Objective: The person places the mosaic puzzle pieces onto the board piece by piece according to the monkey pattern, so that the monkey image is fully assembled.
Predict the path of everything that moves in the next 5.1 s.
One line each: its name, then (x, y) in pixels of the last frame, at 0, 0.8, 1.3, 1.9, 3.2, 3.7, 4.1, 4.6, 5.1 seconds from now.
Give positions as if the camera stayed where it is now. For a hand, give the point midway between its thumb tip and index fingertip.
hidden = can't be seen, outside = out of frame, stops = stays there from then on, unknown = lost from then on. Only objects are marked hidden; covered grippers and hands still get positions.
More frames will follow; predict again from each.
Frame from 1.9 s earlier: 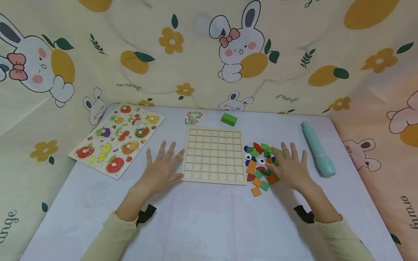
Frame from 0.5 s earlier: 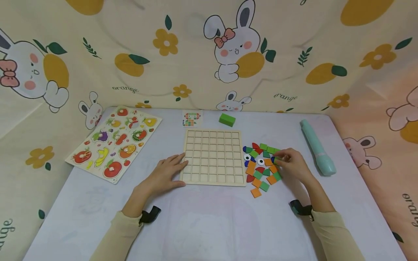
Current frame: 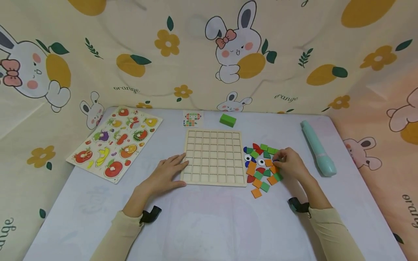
blue semicircle tile: (274, 159) (258, 151) (247, 146) (236, 147) stops
orange square tile: (268, 163) (268, 163) (268, 163) (268, 163) (268, 163) (268, 163) (269, 163) (268, 163) (254, 151)
right hand: (277, 160) (275, 157) (250, 147) (239, 147) (242, 147) (269, 162) (271, 163) (271, 164) (255, 150)

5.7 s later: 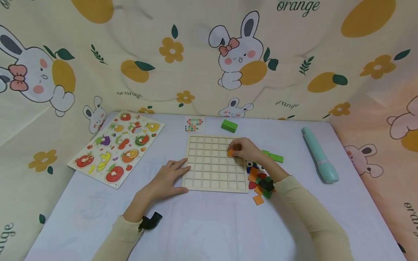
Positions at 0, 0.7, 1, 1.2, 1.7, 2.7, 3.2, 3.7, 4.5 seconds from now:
red quarter-circle tile: (252, 186) (252, 186) (252, 186) (252, 186) (252, 185) (253, 187) (254, 182) (244, 152) (235, 144)
right hand: (234, 151) (247, 162) (263, 175) (264, 181) (254, 187) (255, 188) (257, 185) (246, 152) (237, 141)

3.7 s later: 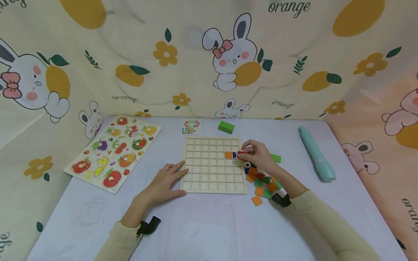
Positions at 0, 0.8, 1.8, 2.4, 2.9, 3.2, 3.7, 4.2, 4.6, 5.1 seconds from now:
red quarter-circle tile: (241, 153) (232, 145) (227, 148) stops
red quarter-circle tile: (260, 176) (260, 176) (260, 176) (260, 176) (260, 176) (260, 176) (260, 176) (231, 161) stops
right hand: (243, 153) (234, 142) (231, 147) (261, 161) (263, 175) (263, 176) (261, 175) (236, 159) (233, 161) (232, 163)

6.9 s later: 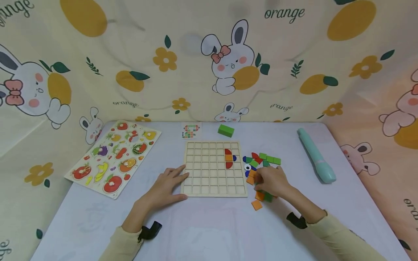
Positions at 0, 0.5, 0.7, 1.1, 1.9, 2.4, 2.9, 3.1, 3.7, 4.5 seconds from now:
green square tile: (259, 185) (233, 164) (223, 164) stops
round white eye tile: hidden hidden hidden hidden hidden (260, 170) (261, 170) (260, 170) (223, 157) (221, 158)
right hand: (259, 186) (237, 164) (225, 162) (223, 163) (239, 158) (263, 170) (263, 172) (261, 171) (225, 156) (223, 158)

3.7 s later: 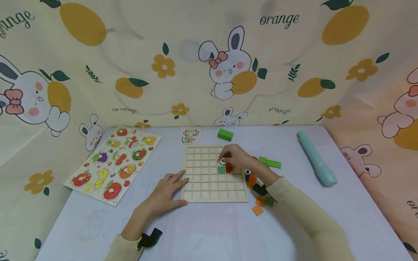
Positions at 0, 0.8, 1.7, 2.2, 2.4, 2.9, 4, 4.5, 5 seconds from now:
lime green square tile: (282, 180) (282, 180) (282, 180) (282, 179) (280, 177) (233, 154) (220, 156) stops
right hand: (225, 160) (222, 162) (270, 172) (284, 181) (281, 176) (236, 153) (224, 154) (265, 154) (281, 165)

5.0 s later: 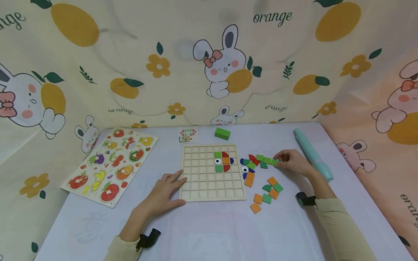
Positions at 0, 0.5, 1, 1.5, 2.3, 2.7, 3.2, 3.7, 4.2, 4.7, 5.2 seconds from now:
lime green square tile: (274, 162) (269, 157) (216, 150) (210, 154) (210, 155) (210, 155) (210, 155) (210, 155) (210, 155) (210, 155) hidden
lime green square tile: (267, 160) (267, 160) (267, 160) (267, 160) (267, 160) (267, 160) (266, 161) (266, 160) (263, 152) (213, 149) (203, 152)
right hand: (278, 163) (272, 156) (221, 148) (214, 153) (226, 147) (261, 155) (272, 161) (270, 160) (266, 152) (217, 147) (206, 152)

